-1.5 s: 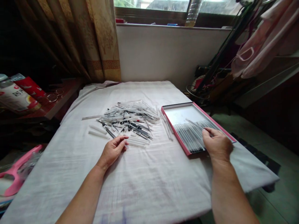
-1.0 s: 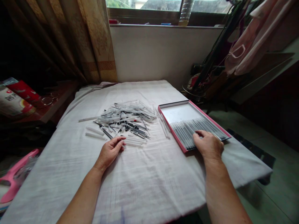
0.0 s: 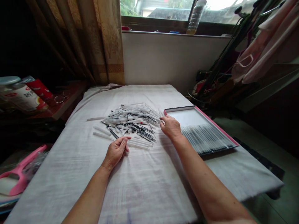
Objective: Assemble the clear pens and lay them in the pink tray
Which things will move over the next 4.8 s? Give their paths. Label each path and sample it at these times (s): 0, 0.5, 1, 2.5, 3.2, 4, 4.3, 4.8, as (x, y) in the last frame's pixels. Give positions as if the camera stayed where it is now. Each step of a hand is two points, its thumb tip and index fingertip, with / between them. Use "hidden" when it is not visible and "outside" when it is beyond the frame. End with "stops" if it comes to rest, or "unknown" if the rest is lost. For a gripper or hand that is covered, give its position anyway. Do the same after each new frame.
clear pen barrel: hidden (161, 116) (135, 141) (132, 142) (122, 141) (126, 139) (128, 138) (112, 136)
black ink refill: hidden hidden hidden (149, 127) (139, 136) (138, 136) (136, 137) hidden
left hand: (129, 138)/(131, 138) (131, 139)/(132, 140) (131, 139)/(132, 140) (133, 144)/(136, 139) (125, 139)/(128, 135) (128, 140)/(130, 137) (129, 141)/(132, 137) (114, 135)/(116, 130)
right hand: (161, 122)/(159, 120) (162, 122)/(161, 122) (141, 146)/(138, 145) (145, 127)/(146, 129) (147, 133)/(146, 132) (148, 130)/(145, 134) (142, 134)/(135, 135) (134, 136)/(132, 137)

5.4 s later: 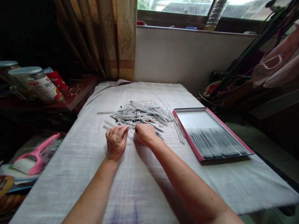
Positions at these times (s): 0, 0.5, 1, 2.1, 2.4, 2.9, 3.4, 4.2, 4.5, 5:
clear pen barrel: (125, 129) (141, 133) (144, 135) (143, 135) (144, 136) (146, 138) stops
small black pen plug: (135, 129) (155, 134) (152, 135) (153, 135) (152, 136) (151, 139) (151, 138) (151, 138) (151, 138) (153, 137)
left hand: (128, 130)/(129, 126) (142, 139)/(144, 133) (144, 140)/(147, 134) (142, 140)/(146, 134) (143, 140)/(146, 135) (144, 141)/(148, 136) stops
right hand: (137, 131)/(136, 131) (156, 132)/(156, 135) (153, 136)/(152, 135) (153, 136)/(153, 134) (151, 138)/(151, 135) (152, 137)/(152, 145) (152, 139)/(151, 140) (152, 140)/(151, 139) (152, 140)/(150, 140) (152, 138)/(153, 147)

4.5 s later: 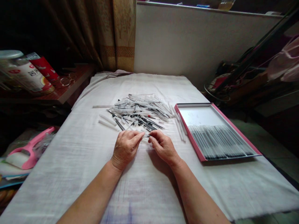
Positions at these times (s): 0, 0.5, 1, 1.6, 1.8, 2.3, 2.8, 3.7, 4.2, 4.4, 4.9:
clear pen barrel: (143, 135) (145, 136) (141, 129) (132, 135) (133, 130) (139, 136) (145, 137) (148, 137) stops
small black pen plug: (149, 136) (152, 134) (155, 132) (131, 150) hidden hidden hidden hidden hidden hidden hidden
clear pen cap: hidden hidden hidden hidden hidden (160, 126) (157, 131) (157, 132) (158, 135) (156, 136) (154, 136)
left hand: (141, 139)/(145, 133) (142, 139)/(145, 135) (136, 132)/(137, 130) (134, 129)/(136, 129) (137, 131)/(138, 129) (143, 137)/(144, 133) (145, 140)/(148, 136) (145, 142)/(149, 137) (145, 143)/(148, 139) stops
right hand: (150, 137)/(148, 137) (150, 136)/(151, 145) (156, 130)/(154, 139) (161, 121)/(160, 121) (162, 123)/(161, 122) (161, 124)/(163, 123) (159, 130)/(157, 129) (158, 133)/(155, 131) (156, 138)/(155, 135) (156, 135)/(153, 135) (154, 134)/(152, 136)

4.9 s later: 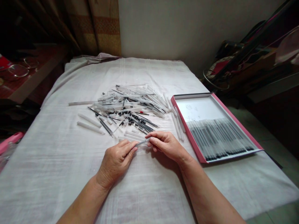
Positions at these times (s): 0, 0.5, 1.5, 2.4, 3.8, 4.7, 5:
clear pen barrel: (140, 144) (140, 141) (224, 131) hidden hidden hidden hidden
clear pen cap: (147, 141) (147, 138) (219, 114) hidden hidden hidden hidden
clear pen barrel: hidden hidden hidden hidden (156, 103) (128, 144) (119, 132)
left hand: (136, 150)/(140, 144) (136, 147)/(139, 143) (134, 144)/(138, 141) (133, 144)/(137, 141) unknown
right hand: (147, 140)/(145, 139) (147, 136)/(144, 137) (217, 116)/(217, 112) (206, 117)/(202, 116) (160, 109)/(160, 107) (140, 145)/(137, 146) (155, 119)/(155, 118)

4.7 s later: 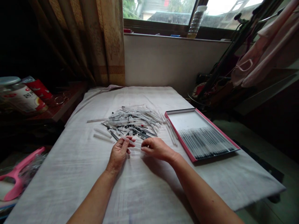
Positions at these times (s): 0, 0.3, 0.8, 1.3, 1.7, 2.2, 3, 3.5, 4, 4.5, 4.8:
clear pen barrel: (135, 147) (128, 137) (130, 140) (133, 139) (133, 140) (133, 140) (133, 140) (128, 139) stops
black ink refill: hidden hidden hidden hidden (154, 128) (146, 125) (146, 128) hidden hidden hidden hidden
left hand: (130, 138)/(132, 138) (130, 139)/(133, 140) (133, 141)/(135, 139) (135, 143)/(136, 139) (135, 143)/(134, 141) (135, 143)/(135, 141) (133, 143)/(135, 139) (131, 140)/(130, 138) stops
right hand: (143, 148)/(141, 150) (153, 129)/(154, 129) (155, 130)/(156, 129) (157, 129)/(158, 130) (159, 130)/(159, 131) (151, 125)/(147, 125) (152, 119)/(153, 123) (146, 126)/(141, 127) (145, 132)/(143, 131) (143, 133)/(140, 131) (143, 130)/(140, 130)

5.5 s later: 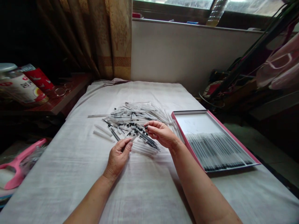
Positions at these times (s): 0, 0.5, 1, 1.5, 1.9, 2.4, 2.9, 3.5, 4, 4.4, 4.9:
clear pen barrel: (131, 140) (133, 141) (133, 141) (134, 141) (135, 142) (135, 142) (135, 142) (135, 141) (134, 141) (123, 138) (116, 135)
small black pen plug: (146, 127) (140, 134) (140, 135) (141, 136) (141, 137) (142, 137) (142, 137) (142, 137) (141, 137) hidden hidden
left hand: (132, 143)/(133, 140) (133, 144)/(135, 140) (133, 144)/(135, 140) (133, 145)/(136, 141) (134, 146)/(137, 142) (134, 146)/(137, 142) (134, 146)/(136, 141) (134, 145)/(136, 141) (133, 145)/(135, 140) (124, 139)/(123, 135) (120, 137)/(117, 138)
right hand: (147, 127)/(145, 127) (140, 137)/(140, 134) (141, 137)/(140, 134) (142, 137)/(140, 137) (142, 136)/(143, 140) (143, 138)/(142, 137) (142, 137)/(144, 140) (142, 137)/(143, 139) (142, 137)/(142, 139) (145, 137)/(148, 138) (148, 139)/(148, 141)

